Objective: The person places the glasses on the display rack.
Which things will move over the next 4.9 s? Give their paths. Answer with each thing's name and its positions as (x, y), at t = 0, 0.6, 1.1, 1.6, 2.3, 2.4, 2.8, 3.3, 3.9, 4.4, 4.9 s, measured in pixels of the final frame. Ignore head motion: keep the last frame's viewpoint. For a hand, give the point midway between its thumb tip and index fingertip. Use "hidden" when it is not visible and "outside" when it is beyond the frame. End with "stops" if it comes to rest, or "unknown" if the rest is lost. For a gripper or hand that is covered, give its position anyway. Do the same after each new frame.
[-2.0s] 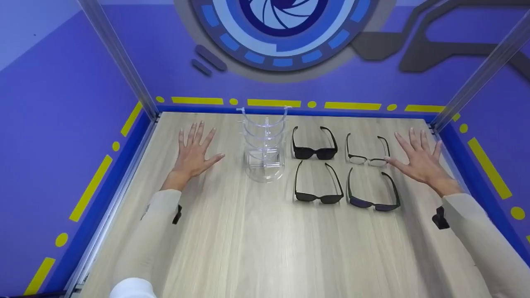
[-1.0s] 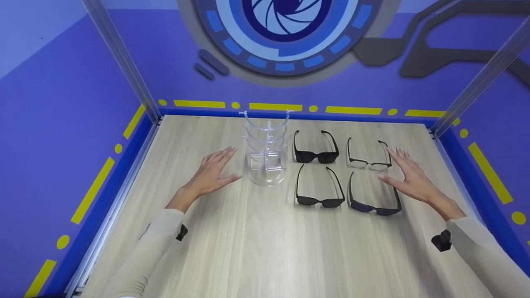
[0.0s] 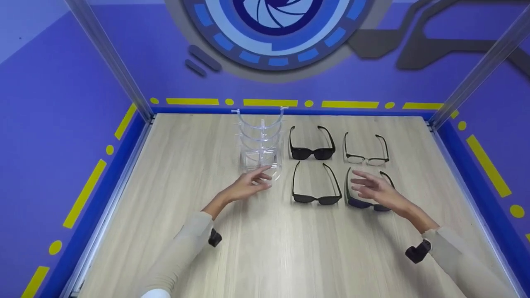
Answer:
slim black sunglasses: (316, 199) (316, 199) (315, 198) (314, 202) (310, 210) (309, 211) (304, 212) (296, 209) (287, 203) (280, 199) (279, 200)
left hand: (273, 178) (291, 185) (294, 186) (295, 190) (290, 194) (289, 195) (284, 197) (275, 196) (266, 192) (260, 189) (259, 190)
right hand: (358, 183) (344, 188) (340, 190) (340, 194) (337, 197) (336, 198) (332, 197) (323, 196) (314, 190) (309, 186) (307, 187)

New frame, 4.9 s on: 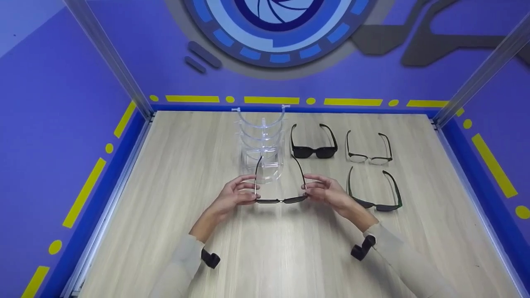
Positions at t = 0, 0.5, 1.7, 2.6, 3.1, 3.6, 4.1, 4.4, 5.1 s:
slim black sunglasses: (280, 200) (276, 196) (267, 172) (263, 164) stops
left hand: (260, 190) (254, 186) (246, 164) (243, 157) (243, 159) (243, 158) (243, 158) (236, 160) (240, 175)
right hand: (309, 187) (304, 182) (294, 161) (289, 157) (286, 158) (288, 157) (289, 158) (293, 159) (323, 170)

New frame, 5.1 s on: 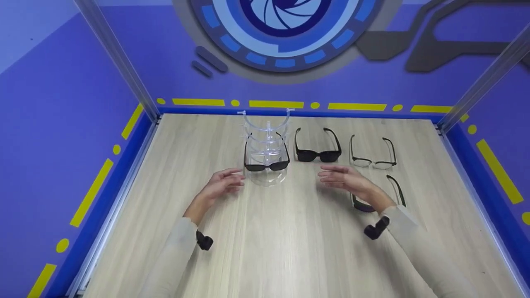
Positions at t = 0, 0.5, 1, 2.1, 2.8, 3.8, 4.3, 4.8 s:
green-framed sunglasses: (377, 209) (377, 209) (377, 209) (377, 209) (378, 209) (369, 216) (360, 217) (347, 215)
left hand: (244, 177) (271, 185) (303, 187) (331, 188) (352, 193) (347, 198) (337, 198) (324, 195)
right hand: (327, 174) (358, 175) (389, 180) (420, 192) (408, 201) (398, 208) (388, 207) (376, 202)

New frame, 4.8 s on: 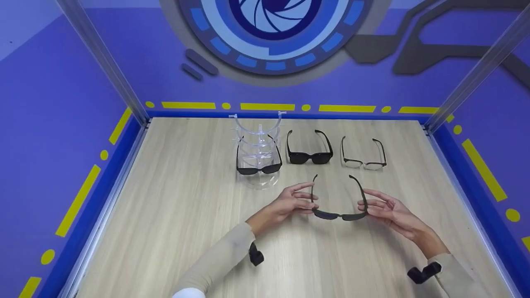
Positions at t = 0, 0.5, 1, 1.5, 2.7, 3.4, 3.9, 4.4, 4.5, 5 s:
green-framed sunglasses: (340, 216) (325, 215) (320, 216) (313, 213) (290, 206) (279, 199) (272, 189) (266, 178) (265, 176) (260, 168)
left hand: (316, 197) (303, 198) (298, 198) (290, 196) (267, 189) (253, 185) (247, 176) (241, 167) (241, 166) (236, 159)
right hand: (368, 203) (354, 202) (348, 202) (342, 198) (320, 191) (308, 184) (300, 175) (294, 166) (293, 165) (288, 158)

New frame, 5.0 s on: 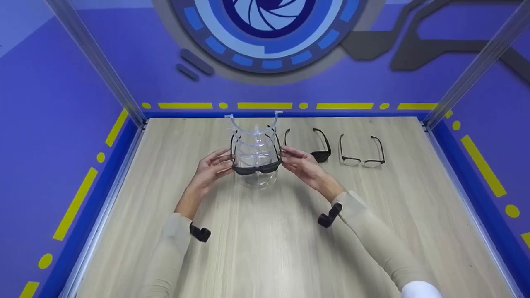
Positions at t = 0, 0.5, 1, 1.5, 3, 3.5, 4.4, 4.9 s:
left hand: (233, 160) (233, 153) (235, 151) (234, 152) (230, 171) (249, 182) (287, 186) (310, 181)
right hand: (285, 157) (284, 151) (285, 151) (284, 153) (298, 162) (313, 176) (350, 180) (364, 180)

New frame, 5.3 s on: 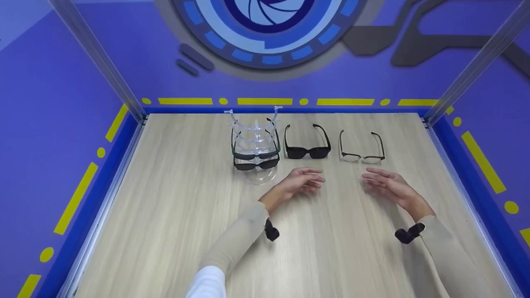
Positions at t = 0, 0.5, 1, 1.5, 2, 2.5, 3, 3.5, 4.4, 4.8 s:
clear-lens eyeglasses: (362, 158) (362, 158) (362, 158) (361, 158) (361, 159) (363, 171) (362, 189) (360, 191) (361, 194) (355, 193)
left hand: (323, 178) (336, 169) (342, 160) (343, 159) (345, 157) (341, 165) (341, 179) (343, 178) (341, 181) (336, 180)
right hand: (371, 176) (381, 174) (389, 164) (390, 161) (391, 162) (391, 171) (386, 183) stops

